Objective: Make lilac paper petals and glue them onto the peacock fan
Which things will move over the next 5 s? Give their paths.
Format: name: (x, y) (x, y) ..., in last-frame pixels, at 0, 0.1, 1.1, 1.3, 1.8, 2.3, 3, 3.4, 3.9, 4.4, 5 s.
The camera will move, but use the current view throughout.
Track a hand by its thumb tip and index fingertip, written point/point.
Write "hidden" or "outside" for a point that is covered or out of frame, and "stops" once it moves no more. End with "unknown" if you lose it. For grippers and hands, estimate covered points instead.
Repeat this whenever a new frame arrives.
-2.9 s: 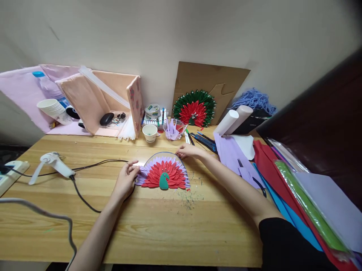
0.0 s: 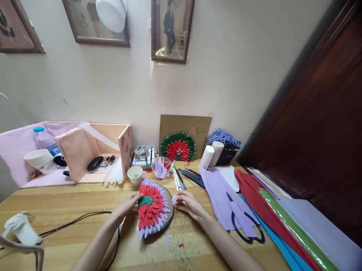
red and lilac paper peacock fan: (154, 208) (155, 210) (137, 197) (135, 198) (132, 197) stops
lilac paper petal: (174, 199) (175, 200) (182, 189) (173, 190) (167, 191) (163, 195) stops
right hand: (176, 197)/(179, 196) (177, 198)/(179, 196) (184, 186)/(182, 184) (174, 184)/(173, 183) (169, 192)/(168, 188) (165, 195)/(164, 192) (163, 197)/(162, 193) (163, 196)/(164, 195) stops

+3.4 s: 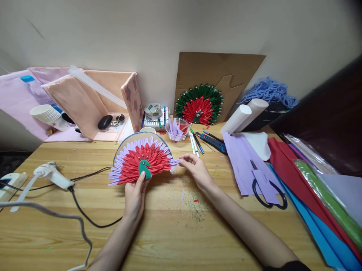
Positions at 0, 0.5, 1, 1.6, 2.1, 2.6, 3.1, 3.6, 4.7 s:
red and lilac paper peacock fan: (142, 159) (143, 159) (144, 160) (144, 160) (144, 159) (146, 160) (146, 159) (156, 167) (158, 171)
lilac paper petal: (175, 161) (176, 162) (179, 160) (178, 160) (177, 161) (176, 164) (177, 164) (196, 165) (201, 184)
left hand: (145, 173)/(142, 165) (145, 173)/(144, 168) (144, 174)/(143, 170) (144, 173)/(143, 169) (144, 173)/(143, 169) (144, 172)/(142, 167) (145, 173)/(143, 168) (155, 178)/(152, 171) (183, 194)/(184, 194)
right hand: (179, 160)/(180, 158) (178, 161)/(181, 159) (181, 160)/(184, 159) (180, 163)/(183, 160) (180, 164)/(182, 160) (180, 166)/(181, 162) (180, 165)/(181, 162) (198, 167)/(199, 165) (203, 182)/(201, 181)

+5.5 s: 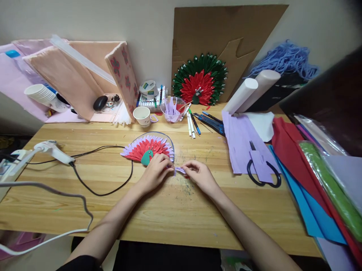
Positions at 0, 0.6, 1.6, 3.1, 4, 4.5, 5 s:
red and lilac paper peacock fan: (149, 149) (151, 148) (150, 154) (145, 178) (145, 172) stops
lilac paper petal: (180, 170) (177, 169) (179, 148) (169, 142) (161, 142) (158, 142) (155, 139)
left hand: (173, 168)/(173, 169) (172, 167)/(172, 168) (121, 152)/(119, 149) (159, 148)/(160, 150) (156, 142)/(158, 144) stops
right hand: (182, 168)/(181, 169) (178, 168)/(175, 167) (181, 148)/(180, 146) (170, 137)/(171, 141) (162, 141)/(164, 141) (158, 142)/(159, 142) (158, 142)/(157, 135)

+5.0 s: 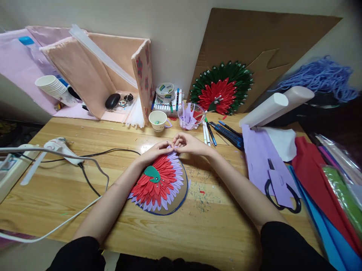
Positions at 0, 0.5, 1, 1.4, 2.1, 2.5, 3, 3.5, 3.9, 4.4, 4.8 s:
red and lilac paper peacock fan: (161, 182) (161, 182) (161, 183) (161, 184) (164, 176) (179, 175) (186, 171) (189, 168) stops
lilac paper petal: (172, 148) (171, 147) (172, 150) (172, 151) (165, 139) (153, 142) (153, 161) (121, 167) (59, 178) (52, 181) (61, 179)
white hot glue gun: (64, 151) (64, 151) (64, 151) (64, 151) (64, 151) (64, 151) (64, 151) (64, 151) (64, 151) (68, 149) (98, 164)
left hand: (173, 150)/(174, 149) (173, 151)/(175, 149) (174, 153)/(177, 145) (174, 154)/(176, 145) (167, 142)/(163, 134) (157, 145)/(150, 137) (152, 161)/(150, 158) (116, 167)/(118, 161) (55, 184)/(49, 178) (45, 189)/(46, 187) (58, 190)/(63, 184)
right hand: (175, 152)/(174, 143) (175, 152)/(173, 143) (176, 149)/(174, 143) (175, 151)/(175, 144) (189, 175)/(192, 179) (195, 157)/(198, 161) (191, 150)/(194, 153) (188, 140)/(192, 144) (95, 172)/(95, 169) (65, 160)/(68, 160) (91, 176)/(97, 174)

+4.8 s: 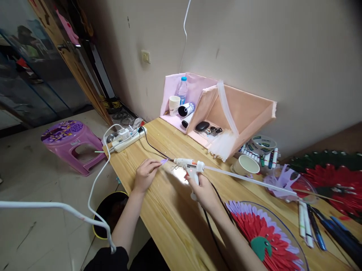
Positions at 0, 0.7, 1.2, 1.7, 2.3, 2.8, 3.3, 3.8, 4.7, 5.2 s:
red and lilac paper peacock fan: (266, 236) (266, 236) (266, 236) (266, 236) (266, 236) (266, 237) (263, 240) (268, 243) stops
lilac paper petal: (164, 161) (166, 164) (166, 165) (162, 162) (174, 176) (239, 195) (227, 184) (232, 194) (235, 198) (235, 200)
white hot glue gun: (191, 168) (191, 170) (190, 170) (182, 151) (169, 148) stops
left hand: (159, 167)/(163, 165) (162, 169)/(166, 167) (162, 169)/(167, 167) (158, 166)/(158, 165) (173, 177)/(172, 177) (240, 197)/(231, 194) (226, 183)/(220, 183) (229, 191)/(226, 192) (231, 194)/(227, 195) (234, 195)/(229, 196)
right hand: (188, 175)/(186, 174) (187, 178)/(187, 182) (187, 178)/(188, 184) (178, 158)/(175, 159) (194, 171)/(192, 164) (307, 238)/(293, 231) (238, 201)/(236, 200) (246, 205)/(242, 204) stops

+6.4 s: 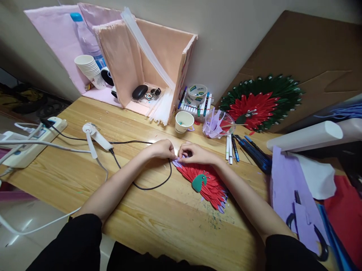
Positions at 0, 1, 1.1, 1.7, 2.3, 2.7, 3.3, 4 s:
left hand: (177, 159)/(172, 159) (175, 154)/(171, 155) (176, 156)/(171, 156) (177, 158)/(173, 159) (176, 157)/(171, 157) (176, 158)/(168, 159) (175, 157)/(169, 159) (179, 152)/(174, 150)
right hand: (179, 161)/(181, 160) (180, 163)/(180, 161) (180, 162)/(180, 161) (179, 163)/(180, 160) (182, 163)/(181, 162) (181, 164)/(181, 163) (181, 164)/(181, 163) (217, 166)/(217, 164)

